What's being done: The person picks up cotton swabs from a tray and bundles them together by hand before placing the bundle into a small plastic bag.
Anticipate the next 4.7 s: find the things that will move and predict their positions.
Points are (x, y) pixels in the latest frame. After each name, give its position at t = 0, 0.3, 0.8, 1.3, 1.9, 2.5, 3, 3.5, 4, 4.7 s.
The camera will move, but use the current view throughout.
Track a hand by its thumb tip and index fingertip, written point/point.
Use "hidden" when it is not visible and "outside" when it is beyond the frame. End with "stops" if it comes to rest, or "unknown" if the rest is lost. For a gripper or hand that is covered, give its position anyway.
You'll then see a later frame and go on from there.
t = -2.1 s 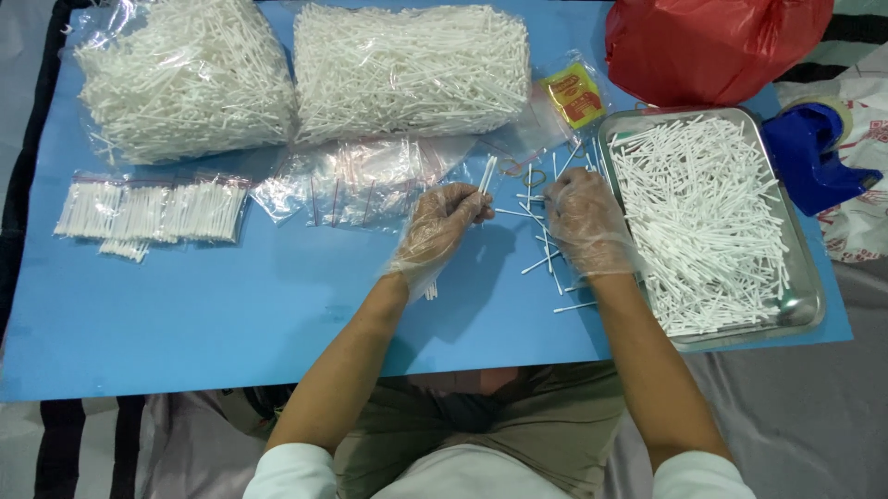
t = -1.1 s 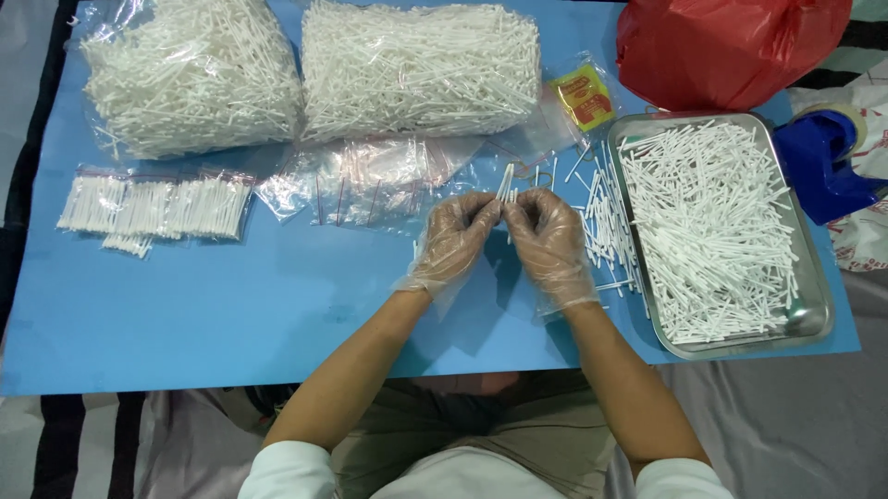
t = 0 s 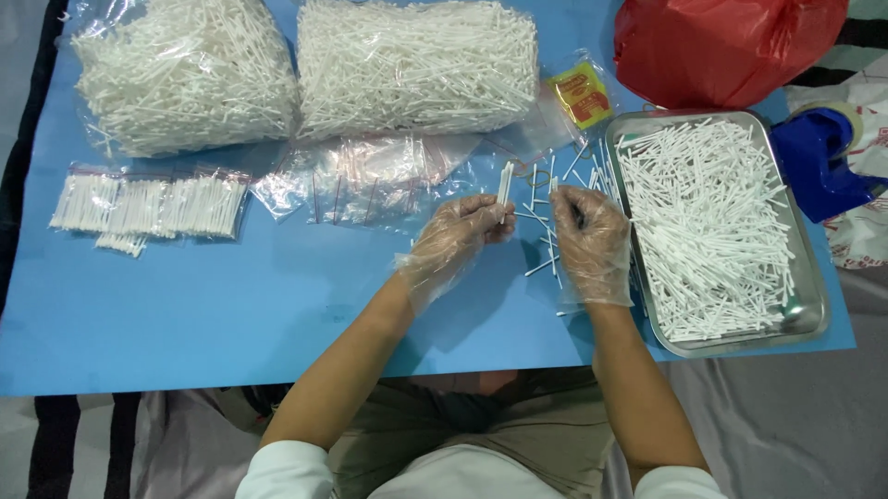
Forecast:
bundle of white cotton swabs: (505, 189) (504, 188) (509, 193) (517, 198) (518, 200) (518, 199) (520, 199) (479, 246) (430, 269) (433, 266)
left hand: (507, 207)/(512, 206) (506, 208)/(511, 209) (515, 206)/(517, 211) (522, 213)/(519, 219) (521, 211)/(519, 219) (520, 214)/(521, 220) (517, 217)/(520, 224) (403, 221)/(407, 221) (413, 280)/(410, 277) (415, 277)/(411, 280)
right hand: (553, 194)/(556, 198) (562, 191)/(562, 193) (521, 202)/(527, 201) (514, 202)/(521, 209) (521, 197)/(522, 205) (516, 198)/(521, 205) (503, 202)/(512, 217) (473, 242)/(480, 256) (446, 264)/(448, 265) (551, 248)/(557, 247)

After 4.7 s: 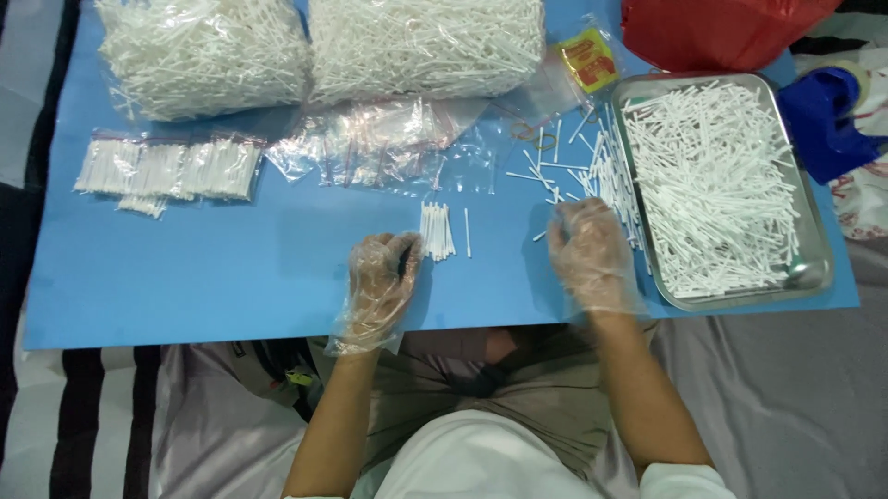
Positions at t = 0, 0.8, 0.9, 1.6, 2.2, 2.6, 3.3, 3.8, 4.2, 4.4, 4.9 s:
small clear zip bag: (468, 169) (468, 169) (468, 169) (468, 169) (468, 169) (468, 169) (468, 169) (423, 165) (440, 140) (434, 134) (436, 127)
left hand: (419, 244)/(415, 247) (419, 245)/(415, 250) (420, 247)/(416, 250) (415, 245)/(412, 244) (417, 247)/(417, 244) (413, 247)/(414, 244) (411, 241)/(410, 240) (401, 225)/(386, 202) (405, 191)/(384, 168) (437, 147)/(383, 112) (413, 128)/(407, 101)
right hand: (554, 219)/(560, 218) (574, 205)/(576, 210) (576, 206)/(576, 208) (471, 225)/(469, 222) (442, 241)/(451, 237) (442, 241)/(447, 238) (431, 168)/(442, 161) (425, 154)/(428, 156) (455, 117)/(451, 111) (457, 118)/(453, 114) (458, 112)/(460, 110)

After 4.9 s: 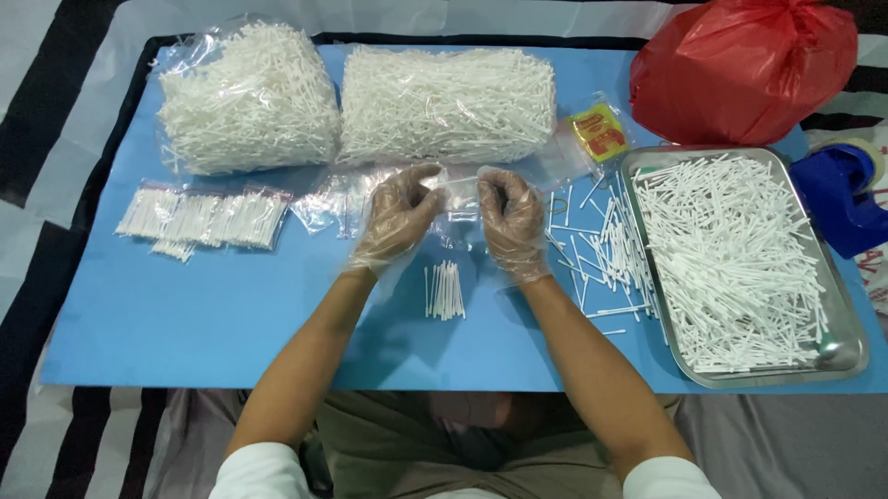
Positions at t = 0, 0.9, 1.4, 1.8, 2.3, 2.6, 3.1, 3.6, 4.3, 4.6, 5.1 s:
small clear zip bag: (461, 198) (458, 209) (463, 222) (457, 223) (455, 224) (455, 223) (457, 224) (441, 227) stops
left hand: (440, 196)/(436, 172) (432, 195)/(419, 141) (487, 269)/(471, 174) (487, 261)/(476, 191) (488, 259)/(470, 193) (487, 257)/(470, 194) (481, 244)/(469, 205) (475, 250)/(464, 206) (470, 257)/(466, 208) (467, 247)/(461, 206) (480, 250)/(467, 203)
right hand: (482, 183)/(483, 181) (473, 199)/(481, 215) (486, 216)/(491, 232) (485, 219)/(495, 237) (479, 215)/(483, 228) (479, 217)/(479, 227) (483, 222)/(483, 217) (457, 237)/(454, 228) (451, 247)/(453, 241) (453, 252)/(464, 253) (455, 238)/(451, 221)

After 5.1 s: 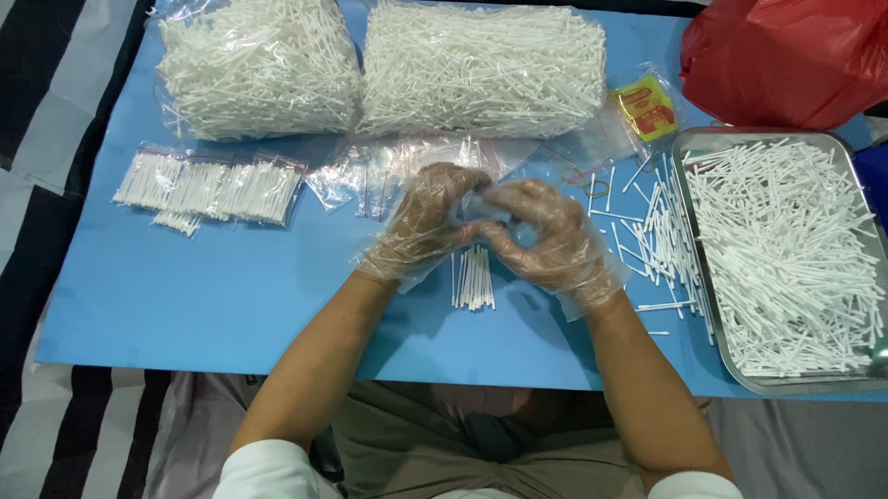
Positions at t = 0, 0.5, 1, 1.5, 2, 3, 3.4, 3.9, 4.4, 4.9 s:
bundle of white cotton swabs: (473, 277) (473, 277) (463, 276) (478, 266) (520, 246) (484, 195) (474, 202) (466, 211) stops
small clear zip bag: (473, 208) (468, 188) (471, 183) (474, 182) (477, 183) (492, 198) (494, 195) (490, 200) (495, 204) (499, 204)
left hand: (501, 234)/(489, 183) (489, 203)/(470, 163) (490, 201)/(474, 162) (492, 198)/(475, 161) (498, 201)/(480, 159) (515, 215)/(505, 169) (515, 212)/(505, 164) (518, 213)/(505, 164) (506, 191)/(511, 176) (495, 184)/(512, 163)
right hand: (481, 221)/(478, 202) (458, 287)/(505, 284) (487, 282)/(492, 289) (513, 264)/(518, 275) (550, 249)/(543, 250) (530, 182)/(519, 163) (530, 180)/(523, 165) (504, 200)/(521, 178) (532, 194)/(516, 186) (531, 202)/(523, 194)

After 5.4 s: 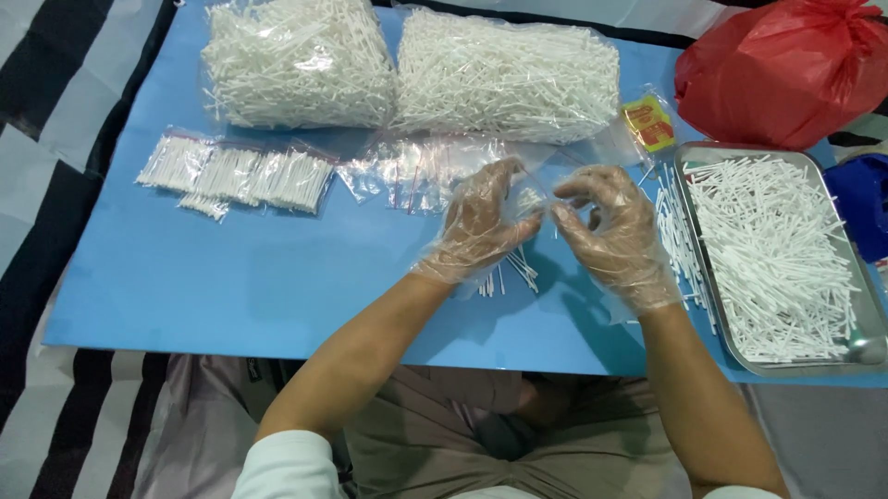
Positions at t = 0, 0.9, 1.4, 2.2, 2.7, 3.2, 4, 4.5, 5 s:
bundle of white cotton swabs: (523, 202) (512, 187) (513, 187) (523, 207) (526, 209) (531, 208) (534, 209) (511, 186) (511, 186)
small clear zip bag: (523, 200) (511, 186) (511, 184) (521, 205) (526, 205) (527, 208) (529, 208) (508, 186) (508, 186)
left hand: (547, 211)/(524, 160) (529, 196)/(507, 157) (528, 198)/(509, 162) (535, 215)/(537, 168) (539, 217)/(541, 171) (538, 224)/(547, 177) (544, 222)/(542, 181) (515, 202)/(511, 156) (515, 202)/(508, 160)
right hand: (555, 203)/(556, 194) (520, 281)/(537, 276) (547, 262)/(554, 262) (587, 222)/(581, 245) (592, 215)/(590, 242) (592, 197)/(588, 220) (568, 196)/(559, 186) (498, 293)/(547, 292) (514, 280)/(514, 281)

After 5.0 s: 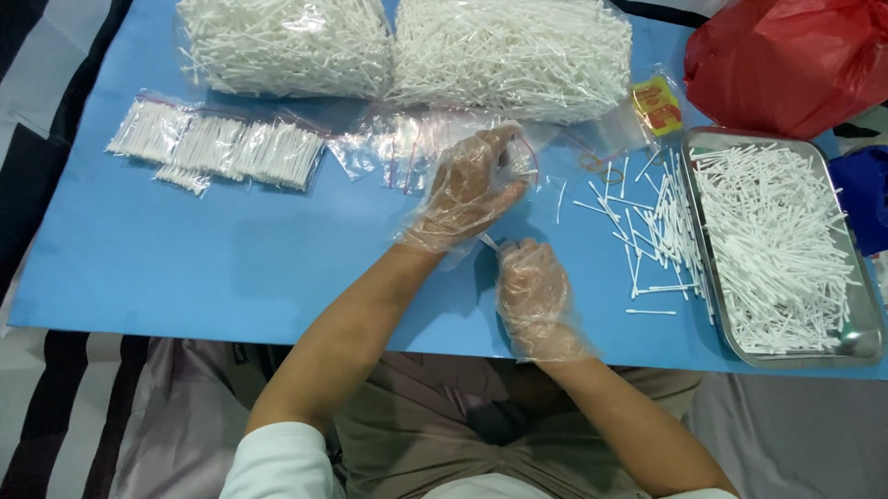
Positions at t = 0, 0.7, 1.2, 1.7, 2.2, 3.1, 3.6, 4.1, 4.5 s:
bundle of white cotton swabs: (516, 164) (523, 170) (533, 187) (533, 170) (523, 178) (517, 170) (522, 171) (522, 174) (530, 187)
small clear zip bag: (513, 164) (520, 170) (525, 186) (524, 176) (520, 181) (510, 171) (514, 172) (515, 173) (522, 189)
left hand: (519, 181)/(515, 135) (524, 185)/(528, 138) (534, 198)/(548, 147) (541, 187)/(534, 140) (537, 198)/(533, 151) (521, 185)/(516, 139) (525, 185)/(522, 141) (525, 189)/(522, 144) (532, 201)/(532, 157)
right hand: (512, 262)/(512, 263) (593, 213)/(586, 224) (582, 193)/(590, 217) (588, 152)/(583, 134) (511, 214)/(531, 144) (520, 262)/(521, 263) (511, 262)/(516, 270) (549, 248)/(546, 246) (605, 184)/(596, 179)

